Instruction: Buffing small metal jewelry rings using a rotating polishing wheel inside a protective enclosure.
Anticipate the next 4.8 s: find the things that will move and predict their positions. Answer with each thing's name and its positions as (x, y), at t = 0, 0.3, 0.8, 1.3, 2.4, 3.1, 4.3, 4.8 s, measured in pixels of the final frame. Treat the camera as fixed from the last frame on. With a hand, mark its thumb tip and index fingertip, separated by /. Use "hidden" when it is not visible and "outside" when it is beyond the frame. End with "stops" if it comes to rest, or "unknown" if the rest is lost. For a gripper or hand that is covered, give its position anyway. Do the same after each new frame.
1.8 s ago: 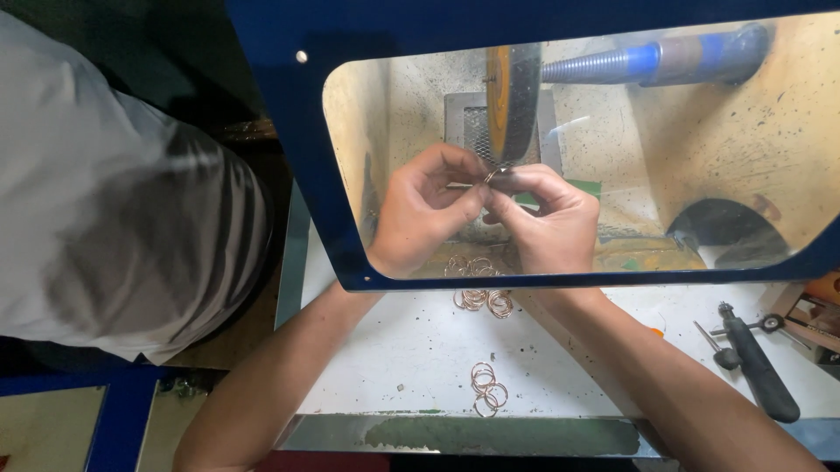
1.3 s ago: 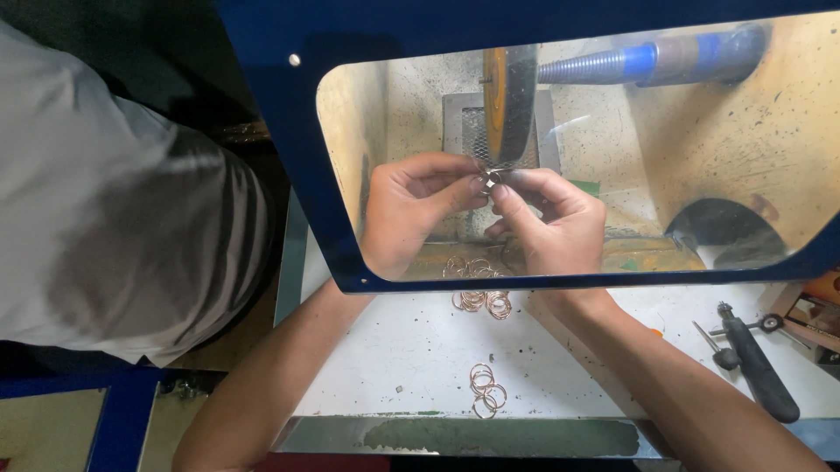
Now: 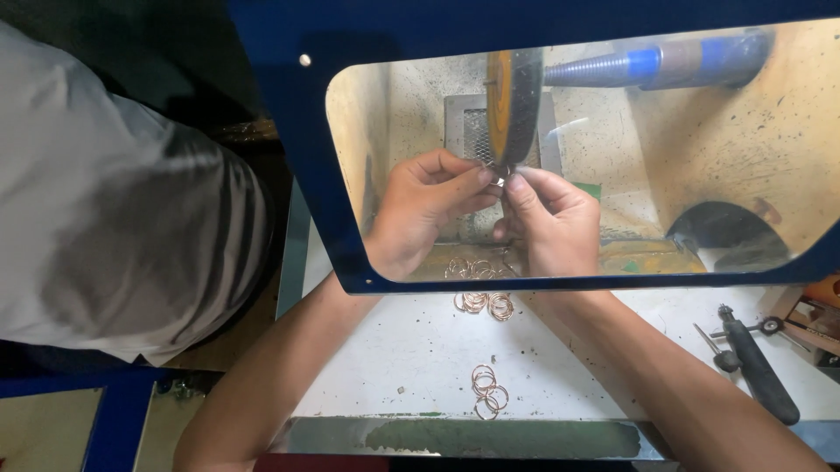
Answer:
left hand: (489, 178)/(484, 173) (489, 171)/(484, 149) (492, 173)/(487, 160) (486, 185)/(491, 178) (488, 175)/(480, 146) (493, 171)/(489, 148) (499, 173)/(496, 168) (499, 169)/(496, 164)
right hand: (511, 180)/(502, 172) (489, 179)/(486, 166) (509, 176)/(496, 169) (495, 196)/(500, 178) (492, 175)/(488, 169) (496, 179)/(491, 165) (503, 179)/(498, 173) (504, 173)/(498, 168)

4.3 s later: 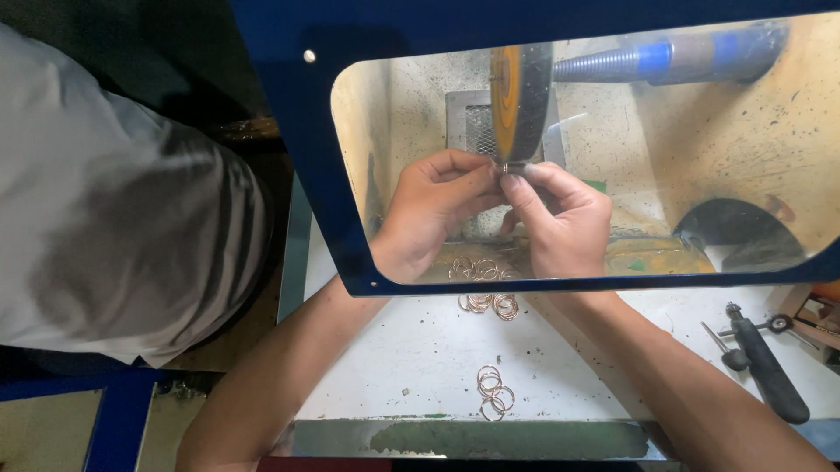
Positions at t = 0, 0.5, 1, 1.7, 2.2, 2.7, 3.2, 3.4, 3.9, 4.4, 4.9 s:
small rose-gold ring: (505, 168) (502, 164) (488, 375) (490, 382) stops
small rose-gold ring: hidden hidden hidden hidden hidden (503, 264) (519, 196) (518, 200) (511, 188) (501, 165) (499, 169)
left hand: (502, 171)/(499, 166) (503, 167)/(499, 162) (475, 157)/(485, 162) (472, 161)/(484, 166) (474, 164)/(486, 170) (476, 167)/(487, 173) (504, 205)/(513, 180) (508, 201)/(514, 187) (502, 189)/(502, 177) (496, 164)/(478, 147) (493, 165)/(472, 146)
right hand: (506, 177)/(501, 171) (508, 171)/(500, 166) (512, 374)/(489, 377) (518, 299)/(526, 303) (540, 278)/(534, 290) (527, 261)/(510, 267) (529, 195)/(524, 185) (525, 198)/(515, 189) (513, 201)/(512, 185) (501, 172)/(503, 169) (493, 175)/(501, 175)

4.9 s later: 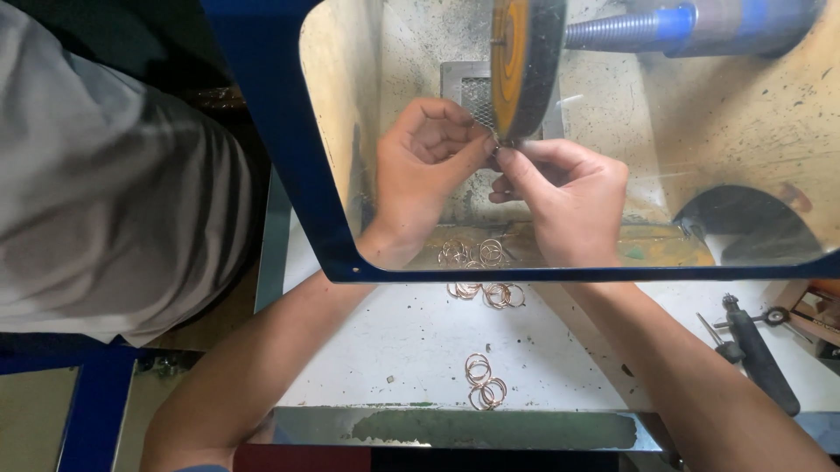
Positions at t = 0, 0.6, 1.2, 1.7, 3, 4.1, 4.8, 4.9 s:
small rose-gold ring: (497, 146) (499, 142) (493, 144) (499, 157) (492, 154) (505, 138) (507, 161) (508, 161)
left hand: (491, 141)/(469, 118) (491, 137)/(468, 130) (484, 148)/(454, 118) (493, 154)/(464, 134) (483, 151)/(484, 149) (493, 135)/(498, 128) (494, 171)/(494, 156) (494, 172)/(494, 156)
right hand: (490, 152)/(499, 152) (495, 144)/(497, 154) (496, 156)/(499, 167) (502, 161)/(508, 174) (497, 164)/(500, 160) (503, 147)/(494, 154) (503, 169)/(498, 163) (503, 168)/(497, 165)

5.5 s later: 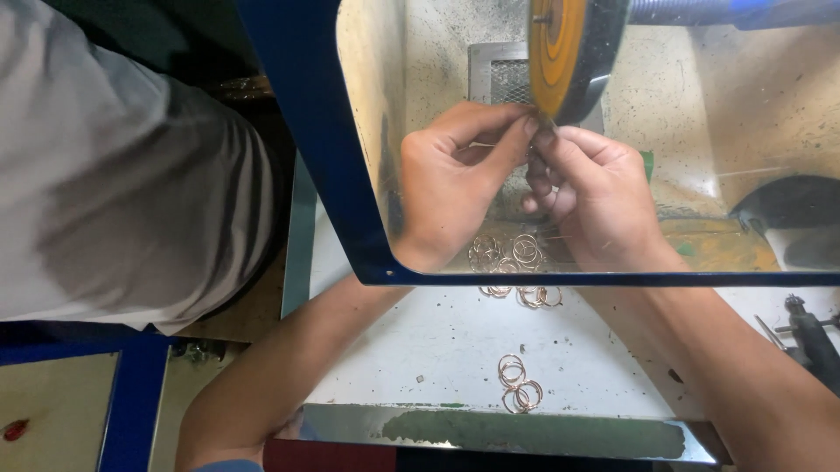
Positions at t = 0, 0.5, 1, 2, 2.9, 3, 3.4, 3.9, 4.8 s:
small rose-gold ring: (542, 126) (542, 124) (544, 145) (538, 132) (532, 144) (537, 146) (543, 139) (531, 129) (536, 132)
left hand: (531, 127)/(533, 118) (532, 128)/(535, 119) (534, 160)/(532, 146) (531, 142)/(529, 129) (526, 134)/(528, 131) (528, 138)/(532, 132) (532, 138)/(527, 126) (520, 128)/(519, 120) (527, 131)/(488, 130)
right hand: (537, 130)/(533, 160) (538, 131)/(535, 161) (541, 157)/(527, 148) (540, 141)/(528, 147) (541, 147)/(546, 145) (547, 149)/(548, 143) (547, 143)/(547, 144) (532, 136)/(537, 147) (537, 139)/(548, 135)

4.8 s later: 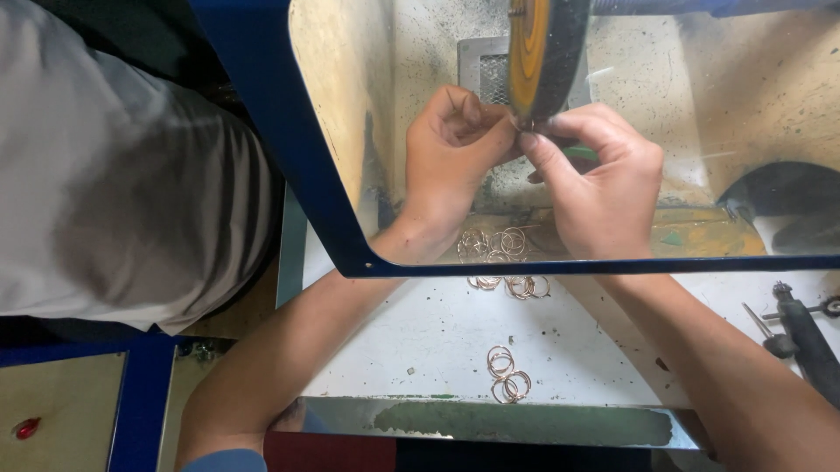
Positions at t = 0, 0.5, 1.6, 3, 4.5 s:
small rose-gold ring: (522, 126) (482, 124) (483, 134) (493, 131) (511, 123)
green polishing compound bar: (577, 157) (568, 155) (544, 145) (557, 207) (549, 228)
left hand: (513, 125)/(475, 125) (482, 123)/(470, 108) (475, 141)/(489, 127) (485, 139)/(497, 128) (505, 128)/(500, 113)
right hand: (524, 133)/(534, 128) (564, 169)/(574, 149) (516, 152)/(545, 116) (555, 224)/(564, 184) (511, 126)/(517, 129)

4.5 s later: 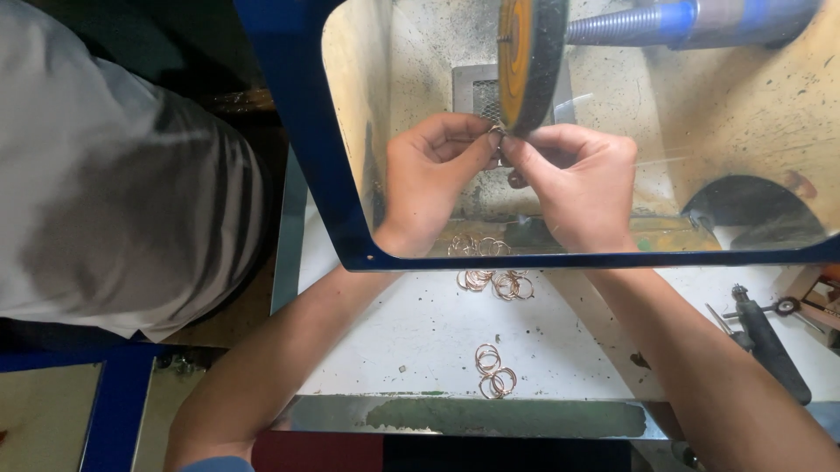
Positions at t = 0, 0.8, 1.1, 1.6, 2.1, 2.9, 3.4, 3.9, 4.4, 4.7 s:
small rose-gold ring: (499, 136) (511, 145) (502, 141) (519, 148) (510, 143) (503, 146) (512, 142) (503, 135) (509, 149) (516, 143)
left hand: (493, 141)/(489, 127) (500, 141)/(469, 119) (490, 139)/(462, 117) (511, 161)/(484, 134) (503, 140)/(466, 122) (494, 156)/(466, 119) (505, 143)/(472, 120) (496, 142)/(463, 119) (506, 159)/(485, 120) (504, 148)/(474, 123)
right hand: (499, 139)/(504, 142) (519, 141)/(521, 136) (504, 138)/(509, 137) (528, 144)/(530, 146) (516, 146)/(517, 139) (516, 148)/(522, 151) (519, 144)/(514, 149) (507, 138)/(504, 148) (518, 148)/(520, 149) (514, 152)/(514, 157)

